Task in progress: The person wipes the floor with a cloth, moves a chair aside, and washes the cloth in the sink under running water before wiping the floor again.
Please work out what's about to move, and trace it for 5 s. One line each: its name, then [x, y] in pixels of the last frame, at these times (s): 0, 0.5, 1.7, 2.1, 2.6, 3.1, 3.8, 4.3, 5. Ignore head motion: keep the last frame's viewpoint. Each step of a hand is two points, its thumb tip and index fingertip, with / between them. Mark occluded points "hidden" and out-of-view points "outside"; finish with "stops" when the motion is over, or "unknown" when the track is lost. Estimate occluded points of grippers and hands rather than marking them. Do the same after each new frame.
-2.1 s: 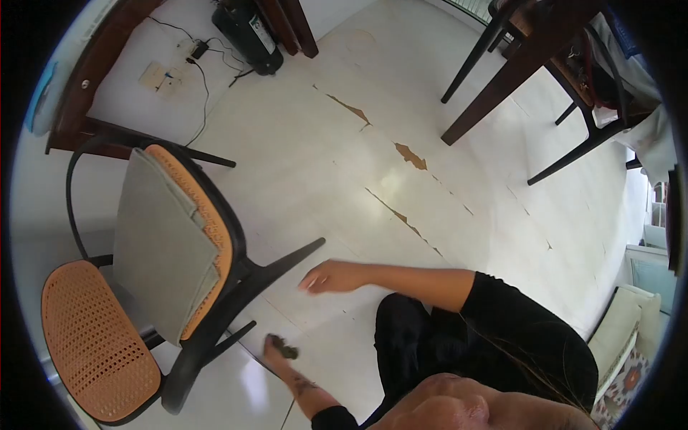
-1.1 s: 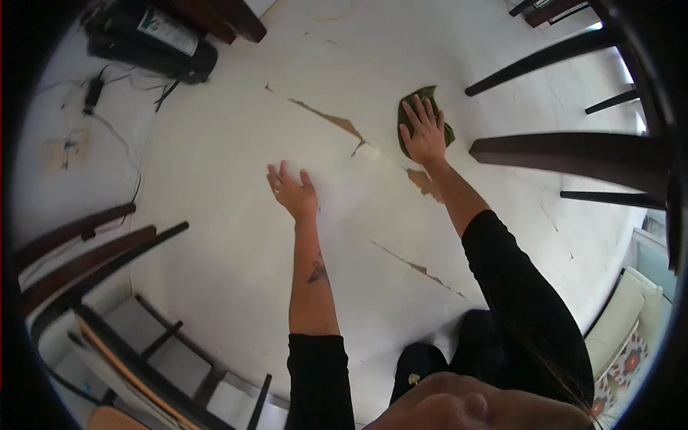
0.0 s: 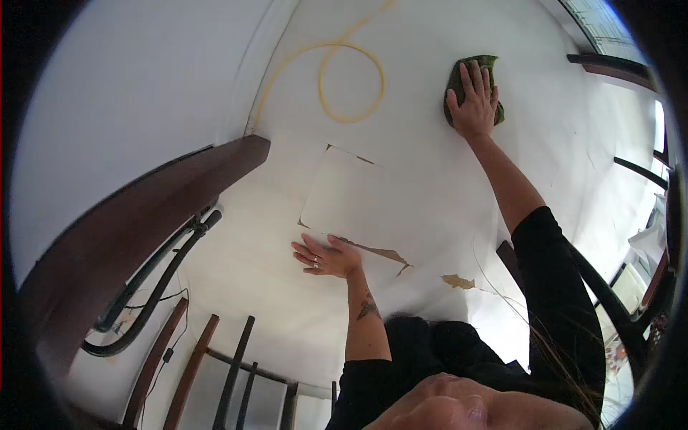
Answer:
green cloth: [474, 90] [492, 48] [561, 50] outside [564, 52] [438, 3] [492, 2] outside outside
left hand: [328, 233]/[301, 238] [341, 151]/[325, 138] outside [370, 0]/outside [367, 3]/outside [369, 2]/outside [363, 3]/outside [330, 24]/[326, 6] [335, 32]/[313, 15]
right hand: [449, 92]/[460, 66] [470, 46]/[481, 25] [554, 38]/[559, 42] outside [561, 44]/[565, 51] [425, 10]/outside outside outside outside

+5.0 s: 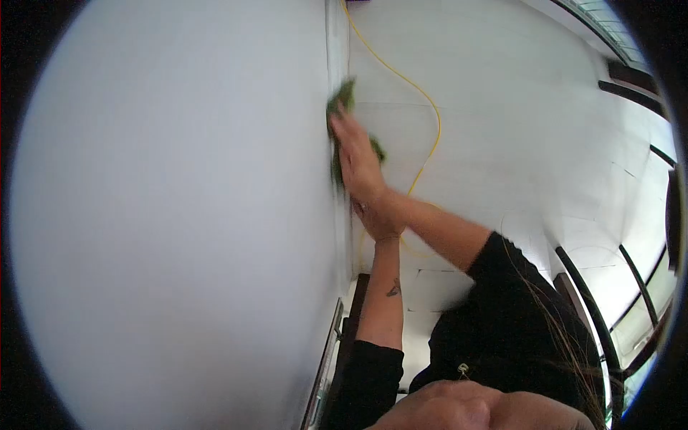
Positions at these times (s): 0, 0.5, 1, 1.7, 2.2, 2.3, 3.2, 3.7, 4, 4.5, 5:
green cloth: [350, 131] [352, 94] [354, 59] [354, 121] [368, 57] [367, 73] [355, 201] [363, 271] [365, 271] [378, 269] [379, 254]
left hand: [396, 190]/[366, 172] [392, 188]/[373, 169] [397, 190]/[374, 170] [395, 193]/[375, 175] [393, 194]/[372, 172] [392, 195]/[371, 172] [420, 297]/[390, 286] [423, 299]/[392, 285] unknown
right hand: [342, 134]/[331, 102] [340, 81]/[347, 54] [340, 42]/[351, 19] [335, 122]/[335, 91] [328, 27]/[339, 2] [327, 46]/[339, 18] [335, 202]/[341, 172] [356, 278]/[351, 264] [352, 286]/[355, 276] [382, 260]/[369, 254] [360, 281]/[358, 278]

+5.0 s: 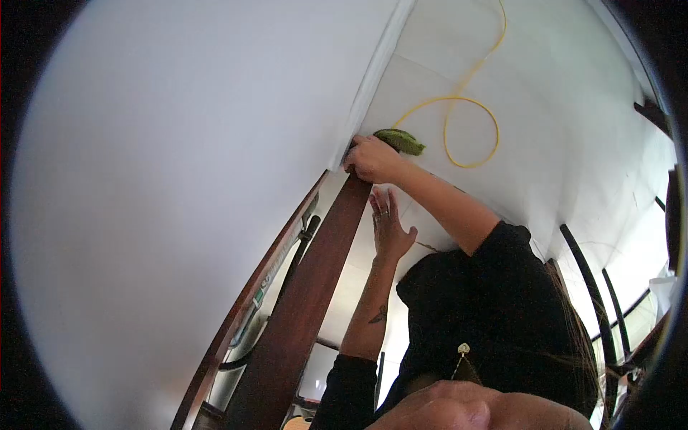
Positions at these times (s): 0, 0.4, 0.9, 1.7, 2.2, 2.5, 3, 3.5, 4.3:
green cloth: [391, 142] [387, 143] [387, 157] [445, 107] outside [500, 33] [569, 140] [568, 143] [406, 193]
right hand: [355, 167]/[353, 164] [361, 170]/[344, 174] [366, 157]/[354, 154] [471, 94]/[456, 92] outside [506, 58]/[492, 38] [551, 140]/[563, 125] [550, 139]/[563, 125] [395, 213]/[388, 196]

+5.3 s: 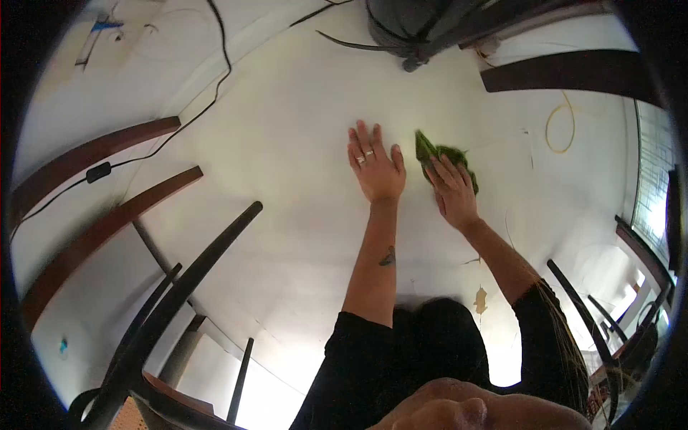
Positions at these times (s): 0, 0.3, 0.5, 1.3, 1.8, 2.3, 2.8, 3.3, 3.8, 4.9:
green cloth: [445, 163] [359, 63] [344, 17] [353, 43] [392, 107] [396, 101] [134, 38] [128, 29] [123, 21] hidden
left hand: [394, 145]/[373, 124] [391, 146]/[370, 124] [392, 148]/[371, 124] [393, 148]/[371, 124] [395, 151]/[371, 124] [415, 129]/[390, 97] [150, 48]/[132, 23] unknown
right hand: [438, 186]/[428, 165] [356, 86]/[341, 68] [349, 41]/[341, 25] [354, 45]/[352, 28] [420, 115]/[419, 101] [469, 128]/[486, 114] stops

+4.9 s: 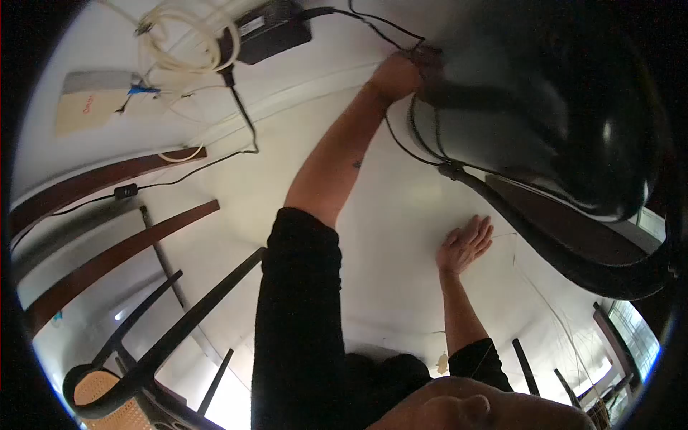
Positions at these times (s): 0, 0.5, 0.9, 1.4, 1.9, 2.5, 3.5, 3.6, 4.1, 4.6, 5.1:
green cloth: hidden [243, 121] [201, 138] [206, 142] [349, 79] [275, 108] [324, 124] [316, 174] [362, 250] stops
black power cord with plug and inline switch: [257, 150] [257, 150] [257, 150] [257, 150] [257, 150] [257, 150] [257, 150] [257, 150] [260, 189] [208, 190] [230, 185]
left hand: [413, 76]/[420, 70] [238, 126]/[241, 114] [210, 132]/[200, 135] [197, 144]/[191, 146] [342, 87]/[338, 75] [280, 109]/[278, 96] [320, 139]/[310, 116] [311, 183]/[301, 163] [353, 184]/[339, 169] [214, 109]/[222, 105] [236, 78]/[223, 86]

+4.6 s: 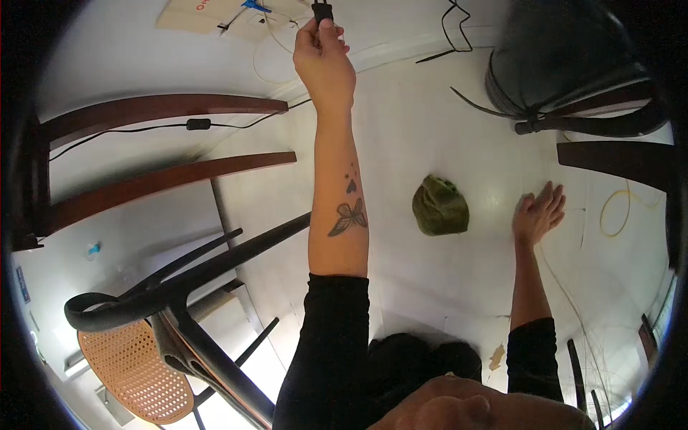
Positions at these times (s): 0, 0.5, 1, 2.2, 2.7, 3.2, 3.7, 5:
green cloth: [440, 206] [440, 206] [440, 206] [348, 102] [497, 126] [489, 218] [453, 99] [501, 298]
black power cord with plug and inline switch: [301, 103] [325, 100] [309, 118] [325, 102] stops
left hand: [326, 19]/[329, 24] outside/[332, 7] outside [354, 103]/[341, 100] [498, 137]/[499, 122] [478, 227]/[491, 217] [454, 111]/[448, 98] [494, 309]/[504, 290]

